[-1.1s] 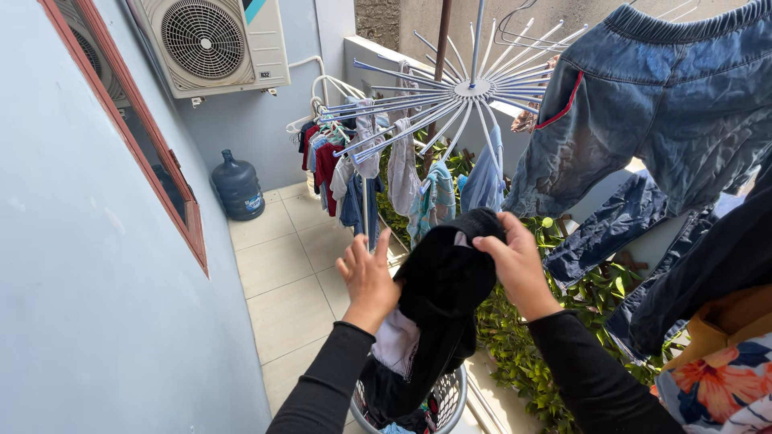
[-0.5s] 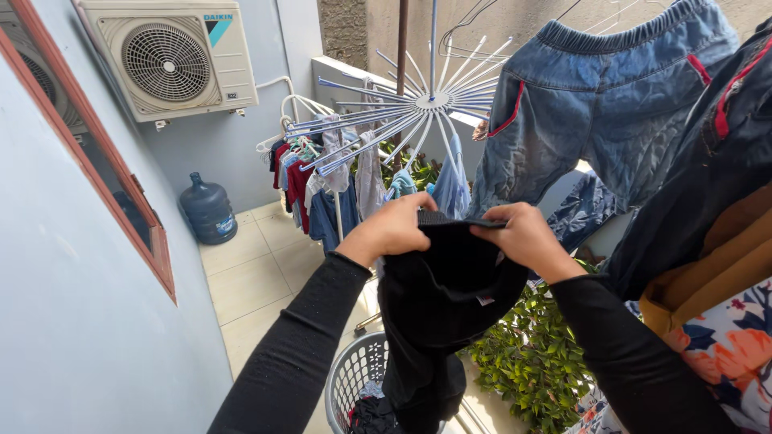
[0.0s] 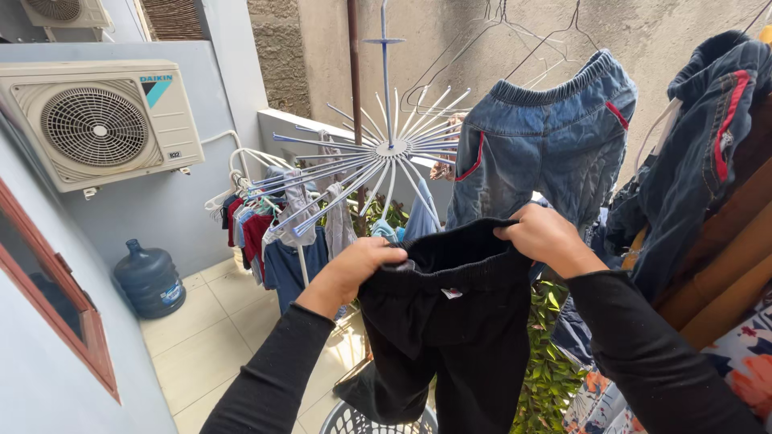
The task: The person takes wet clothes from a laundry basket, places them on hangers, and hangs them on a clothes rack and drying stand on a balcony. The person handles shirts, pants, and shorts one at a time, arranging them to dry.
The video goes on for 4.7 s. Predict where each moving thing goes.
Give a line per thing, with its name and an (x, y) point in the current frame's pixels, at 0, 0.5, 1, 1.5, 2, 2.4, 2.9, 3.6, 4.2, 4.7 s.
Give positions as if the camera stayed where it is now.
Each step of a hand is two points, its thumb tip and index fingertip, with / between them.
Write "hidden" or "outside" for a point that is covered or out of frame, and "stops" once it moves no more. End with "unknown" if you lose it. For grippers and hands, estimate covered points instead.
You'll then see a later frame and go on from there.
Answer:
black pants: (446, 325) (422, 310) (357, 285) (379, 282) (387, 273) (341, 280) (335, 290) (365, 308) (414, 354) (526, 365)
thin wire hanger: (476, 54) (476, 54) (448, 44) (439, 34) (444, 42) (431, 18) (326, 40) (483, 209) (445, 284) (584, 314)
left hand: (405, 267)/(395, 259) (406, 225)/(404, 238) (355, 214)/(354, 227) (369, 212)/(372, 223) (373, 198)/(375, 211) (334, 215)/(337, 225) (328, 211)/(337, 217) (363, 201)/(370, 208) (352, 243)/(348, 240) (500, 210)/(512, 241)
right hand: (498, 232)/(512, 231) (465, 104)/(459, 114) (468, 60)/(469, 68) (493, 55)/(513, 45) (416, 72)/(437, 51) (417, 23)/(419, 29) (442, 124)/(481, 55) (588, 187)/(556, 202) (459, 300)/(478, 318) (636, 344)/(605, 308)

